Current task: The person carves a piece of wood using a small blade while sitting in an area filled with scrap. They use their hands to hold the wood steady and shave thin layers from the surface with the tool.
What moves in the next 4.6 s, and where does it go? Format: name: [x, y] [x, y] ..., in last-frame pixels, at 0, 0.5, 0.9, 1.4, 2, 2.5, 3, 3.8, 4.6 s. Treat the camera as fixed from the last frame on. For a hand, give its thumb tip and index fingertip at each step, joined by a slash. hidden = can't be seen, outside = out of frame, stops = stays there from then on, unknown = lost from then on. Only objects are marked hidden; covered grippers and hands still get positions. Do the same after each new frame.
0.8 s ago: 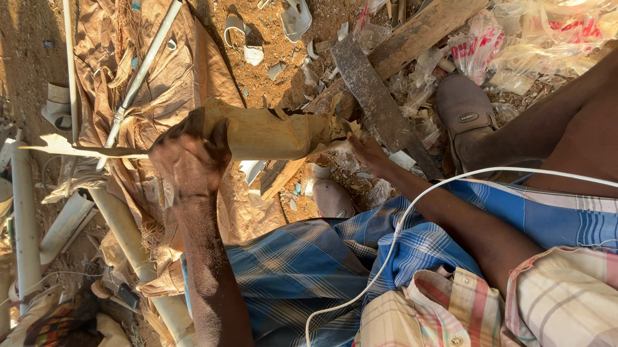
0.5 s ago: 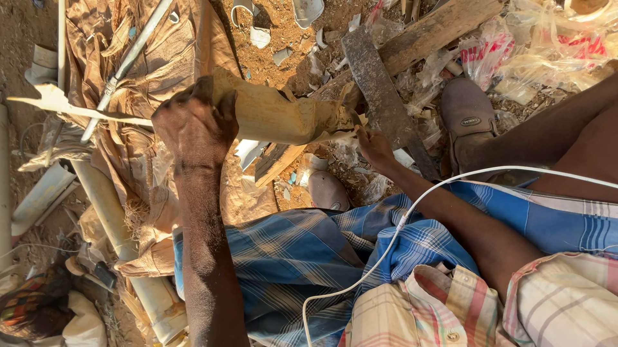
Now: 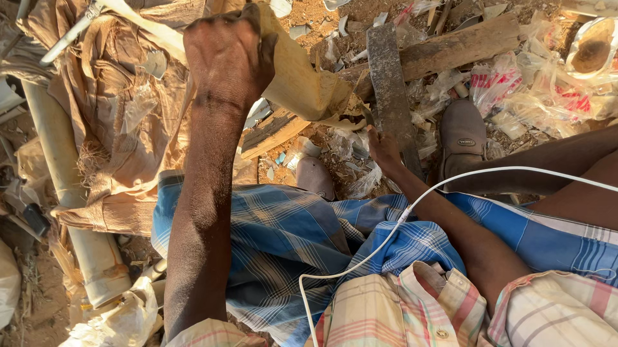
broken beige pipe piece: [288, 69] [288, 83] [289, 79] [292, 80] [290, 81] [290, 78] stops
small dark blade: [369, 118] [364, 118] [361, 118] [370, 118] [370, 115] [372, 115] [355, 115] [366, 114] [359, 117]
left hand: [275, 35]/[247, 12] [273, 32]/[257, 32] [276, 33]/[257, 23] [280, 37]/[256, 18] [269, 33]/[249, 38] [265, 32]/[248, 35] [277, 33]/[254, 23] [279, 37]/[258, 25] [280, 40]/[259, 25]
right hand: [371, 129]/[373, 148] [366, 128]/[370, 147] [361, 125]/[361, 141] [372, 124]/[371, 142] [374, 123]/[374, 141] [375, 126]/[377, 143] [358, 127]/[359, 143] [367, 125]/[368, 141] [363, 127]/[362, 141]

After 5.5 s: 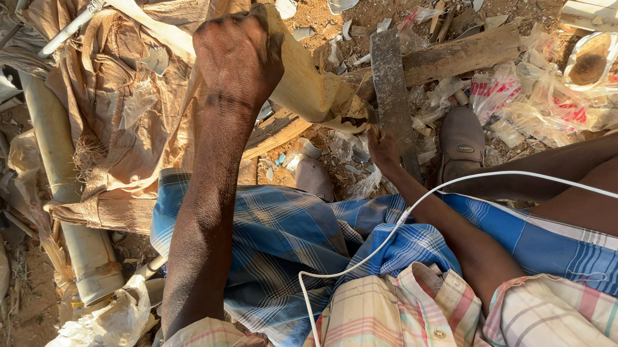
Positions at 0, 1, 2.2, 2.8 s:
broken beige pipe piece: [294, 74] [295, 84] [294, 92] [293, 96]
left hand: [278, 34]/[255, 17] [282, 44]/[260, 40] [268, 54]/[262, 56] [269, 54]/[259, 61]
right hand: [369, 129]/[375, 145] [369, 142]/[373, 160] [375, 119]/[380, 132] [362, 136]/[363, 143]

